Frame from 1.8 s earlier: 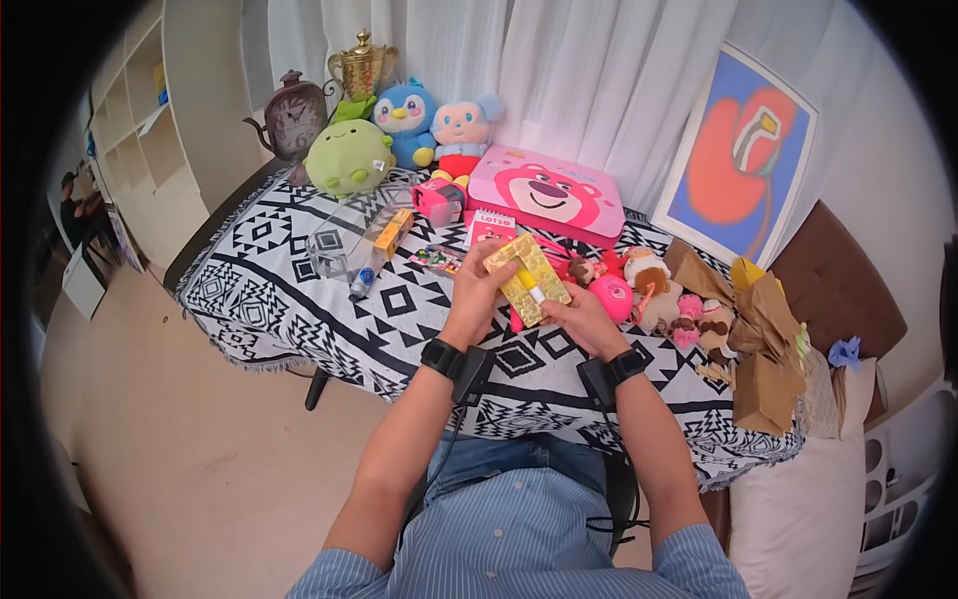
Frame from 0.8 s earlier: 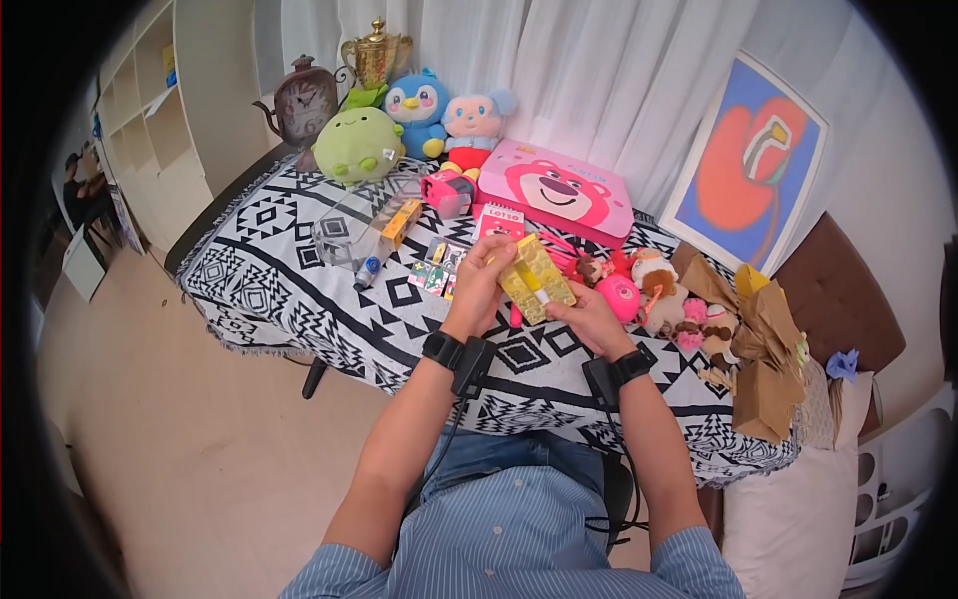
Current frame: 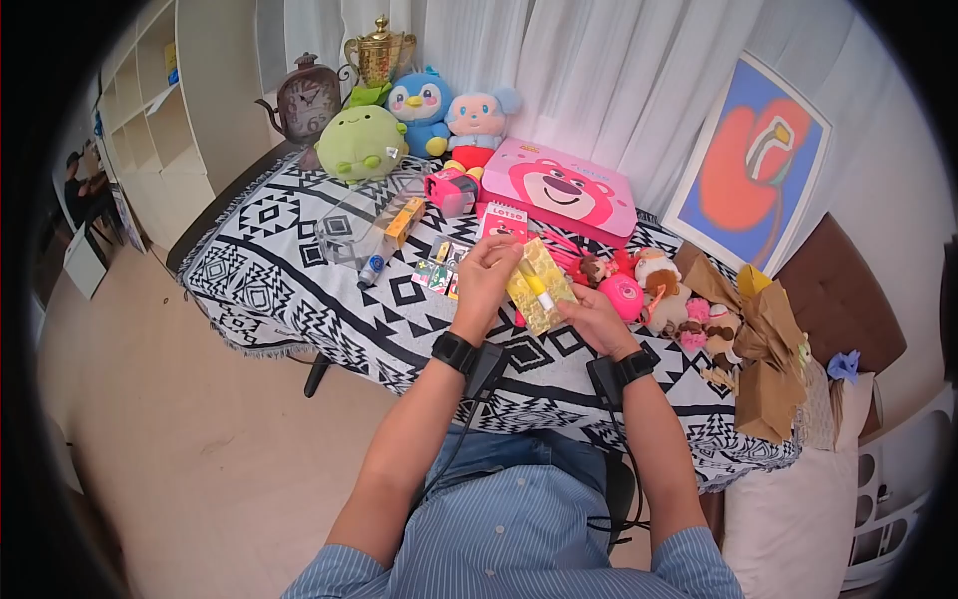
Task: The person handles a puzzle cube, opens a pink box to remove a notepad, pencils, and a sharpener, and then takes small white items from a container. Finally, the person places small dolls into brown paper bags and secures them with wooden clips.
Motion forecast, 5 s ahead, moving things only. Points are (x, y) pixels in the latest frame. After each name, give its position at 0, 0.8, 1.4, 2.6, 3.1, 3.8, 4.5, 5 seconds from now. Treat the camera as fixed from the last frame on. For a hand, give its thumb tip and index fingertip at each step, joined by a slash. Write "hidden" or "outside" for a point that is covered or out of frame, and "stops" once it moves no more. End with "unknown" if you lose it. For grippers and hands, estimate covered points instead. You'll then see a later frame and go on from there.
yellow patterned perfume box: (539, 285) (547, 270) (559, 264) (399, 211) (428, 221) (418, 230) (405, 237) (395, 234)
left hand: (517, 246)/(518, 246) (541, 273)/(537, 254) (549, 276)/(539, 246) (347, 197)/(339, 187) (369, 215)/(364, 209) (380, 252)/(354, 247) (398, 258)/(397, 233) (402, 260)/(393, 242)

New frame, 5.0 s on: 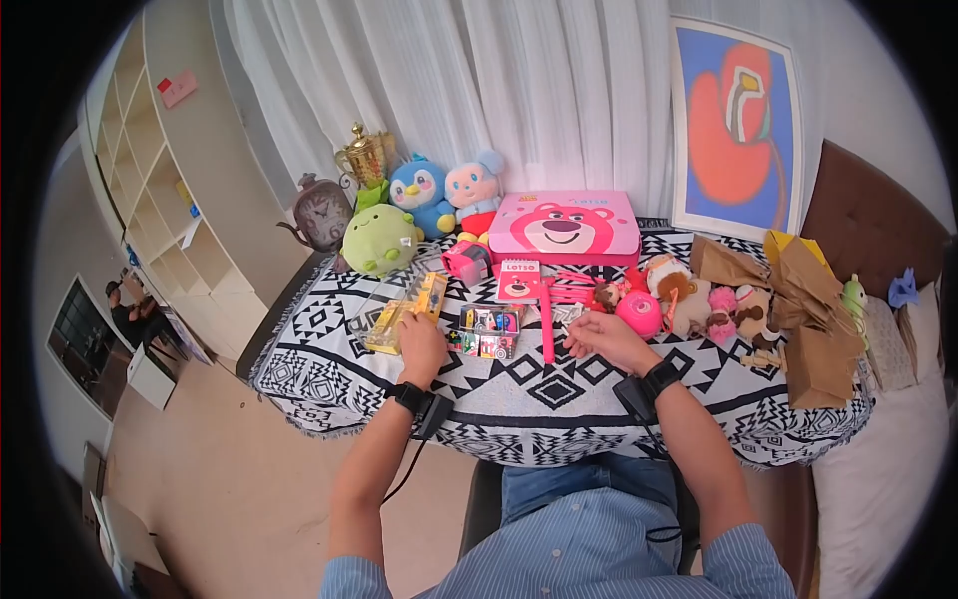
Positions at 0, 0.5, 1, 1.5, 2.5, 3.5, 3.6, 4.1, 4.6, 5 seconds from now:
slim orange and clear package: (430, 297) (440, 301) (438, 297) (441, 304) (412, 309) (394, 320) (374, 296) (384, 297) (390, 320) (419, 306)
left hand: (436, 334)/(425, 321) (446, 320)/(429, 322) (441, 312)/(422, 312) (438, 317)/(424, 322) (432, 318)/(429, 314) (419, 324)/(415, 322) (397, 302)/(395, 310) (384, 319)/(371, 319) (400, 339)/(377, 346) (420, 304)/(402, 328)

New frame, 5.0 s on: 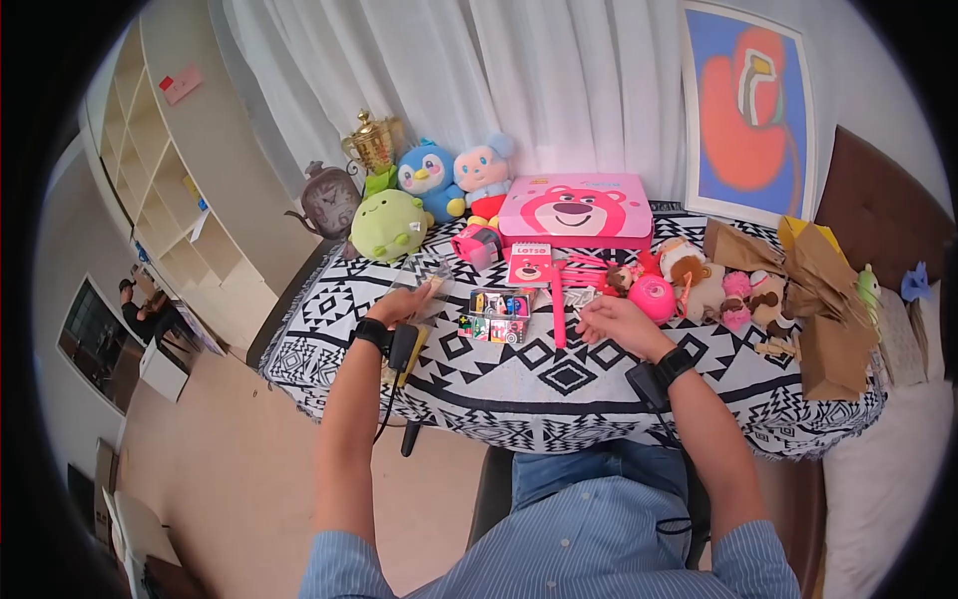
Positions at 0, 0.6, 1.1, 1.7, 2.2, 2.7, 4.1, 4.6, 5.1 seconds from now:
colorful folding puzzle cube: (495, 316) (495, 316) (495, 316) (495, 316) (506, 319) (506, 290) (549, 307) (553, 305) (547, 296)
left hand: (430, 289)/(411, 313) (431, 300)/(424, 300) (427, 302)/(423, 304) (465, 283)/(450, 282) (500, 315)/(472, 313) (493, 285)/(494, 273) (507, 278)/(533, 277) (515, 284)/(548, 285) (509, 278)/(535, 277)

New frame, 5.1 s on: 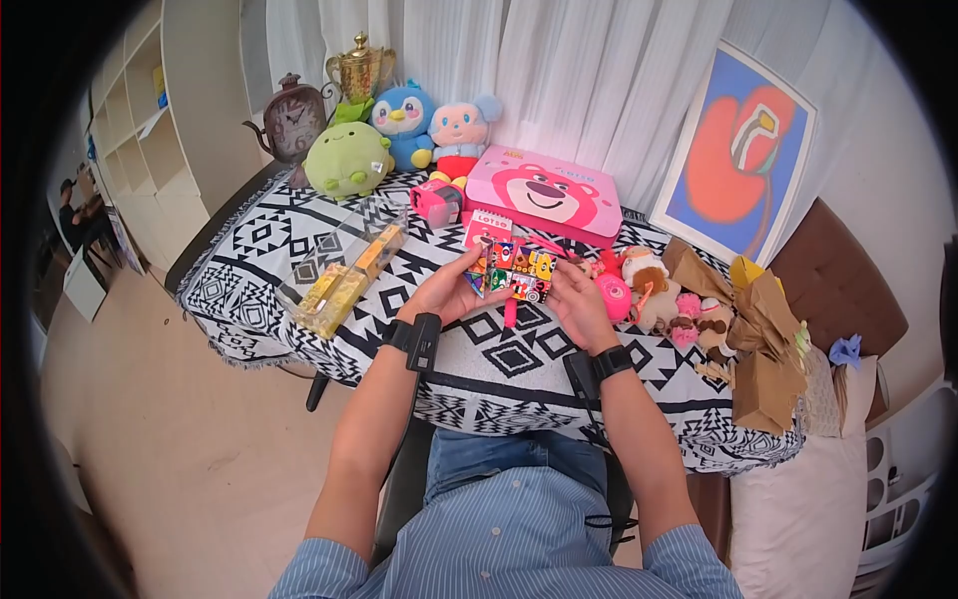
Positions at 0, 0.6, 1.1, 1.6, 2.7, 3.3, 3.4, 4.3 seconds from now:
left hand: (478, 244)/(502, 248) (487, 248)/(514, 258) (504, 281)/(514, 254) (510, 293)/(519, 256) (519, 303)/(519, 255) (496, 275)/(491, 226) (490, 272)/(484, 224) (477, 248)/(482, 228)
right hand: (558, 275)/(548, 259) (548, 281)/(531, 270) (552, 280)/(543, 270) (544, 287)/(529, 276) (531, 299)/(532, 264) (552, 281)/(552, 253) (552, 282)/(545, 258) (563, 274)/(552, 254)

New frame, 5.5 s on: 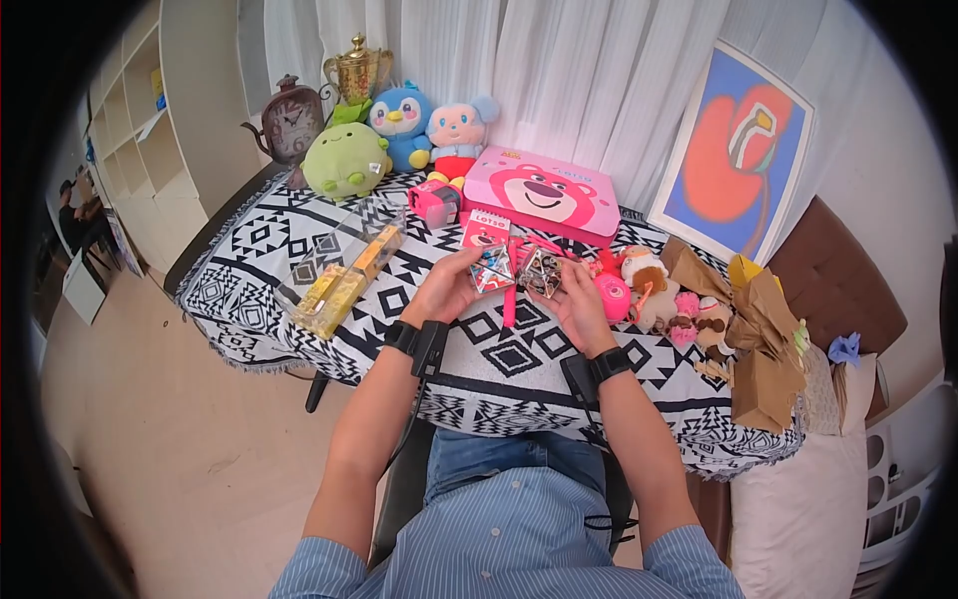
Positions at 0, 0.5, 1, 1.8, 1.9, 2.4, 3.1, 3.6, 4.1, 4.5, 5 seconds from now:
left hand: (473, 241)/(498, 243) (470, 240)/(486, 241) (473, 244)/(488, 240) (506, 279)/(501, 246) (508, 284)/(505, 248) (493, 257)/(512, 250) (509, 279)/(511, 254) (506, 276)/(506, 242) (499, 268)/(508, 251) (501, 269)/(509, 245) (494, 263)/(506, 248)
right hand: (569, 267)/(554, 259) (568, 267)/(555, 266) (566, 267)/(551, 267) (559, 270)/(552, 272) (558, 270)/(550, 269) (560, 271)/(548, 253) (550, 281)/(539, 262) (546, 282)/(540, 260) (560, 270)/(547, 256) (573, 263)/(547, 258) (551, 284)/(553, 248)

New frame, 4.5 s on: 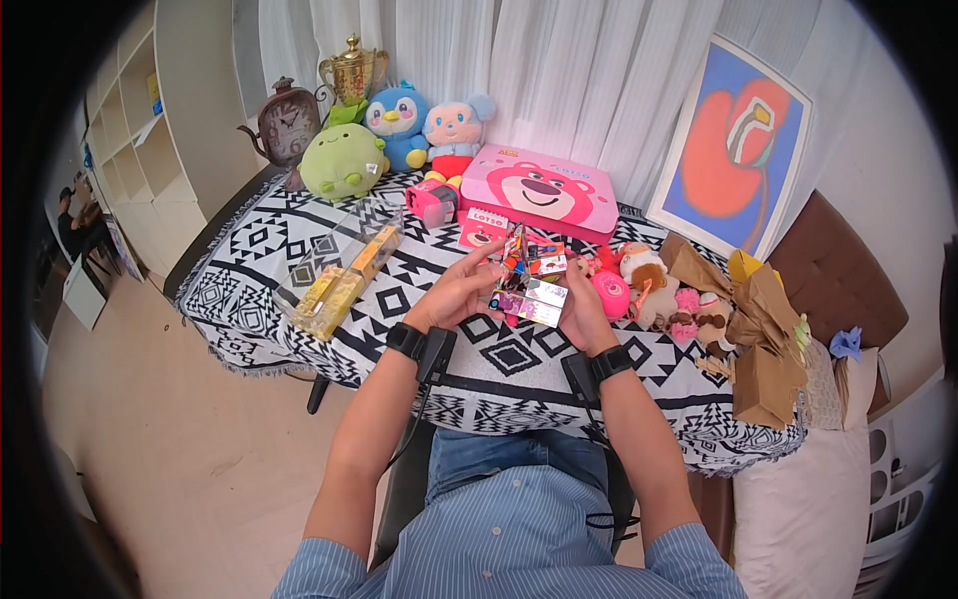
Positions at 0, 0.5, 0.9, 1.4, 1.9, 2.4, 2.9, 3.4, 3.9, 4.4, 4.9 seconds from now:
left hand: (499, 268)/(507, 244) (492, 262)/(504, 247) (491, 260)/(504, 248) (500, 276)/(510, 251) (510, 289)/(512, 251) (506, 272)/(499, 257) (495, 257)/(494, 249) (499, 268)/(502, 252) (494, 257)/(497, 254) (499, 268)/(501, 246) (500, 266)/(499, 239)
right hand: (572, 261)/(545, 256) (550, 282)/(551, 246) (548, 282)/(556, 242) (547, 282)/(559, 242) (527, 306)/(529, 257) (559, 272)/(538, 272) (560, 269)/(548, 269) (553, 274)/(545, 258) (550, 276)/(544, 255) (552, 276)/(547, 253) (551, 276)/(550, 248)

